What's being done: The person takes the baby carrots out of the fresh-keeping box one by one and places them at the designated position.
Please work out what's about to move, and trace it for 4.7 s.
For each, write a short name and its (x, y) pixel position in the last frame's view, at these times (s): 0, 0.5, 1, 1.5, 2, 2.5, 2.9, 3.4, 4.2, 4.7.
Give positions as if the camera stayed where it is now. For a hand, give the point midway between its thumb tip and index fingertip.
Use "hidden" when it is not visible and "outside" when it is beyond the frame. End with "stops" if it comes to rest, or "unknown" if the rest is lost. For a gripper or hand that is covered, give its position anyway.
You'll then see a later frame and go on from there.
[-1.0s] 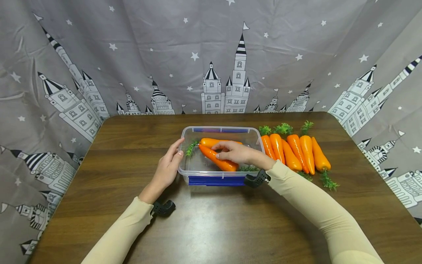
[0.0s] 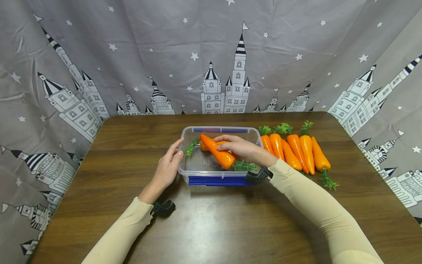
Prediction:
orange carrot with green top: (219, 153) (222, 148) (237, 142) (264, 138) (300, 137) (327, 138) (333, 143) (333, 149) (329, 153) (329, 153)
right hand: (207, 144) (211, 140) (227, 134) (254, 130) (289, 130) (315, 131) (323, 138) (323, 143) stops

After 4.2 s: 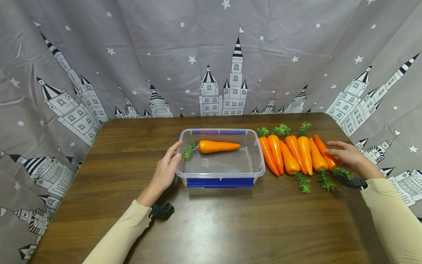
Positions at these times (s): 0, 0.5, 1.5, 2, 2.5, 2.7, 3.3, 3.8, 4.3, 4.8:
right hand: (317, 147) (319, 147) (315, 137) (296, 130) (264, 125) (250, 125) (217, 129) (201, 138) (199, 142) (201, 149)

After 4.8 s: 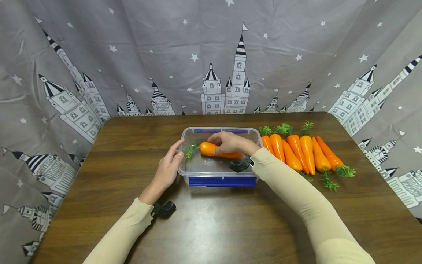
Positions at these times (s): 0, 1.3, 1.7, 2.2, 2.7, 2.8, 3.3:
orange carrot with green top: (220, 151) (219, 154) (217, 155) (217, 149) (234, 133) (240, 128) hidden
right hand: (203, 147) (203, 150) (201, 149) (202, 142) (219, 124) (225, 119) unknown

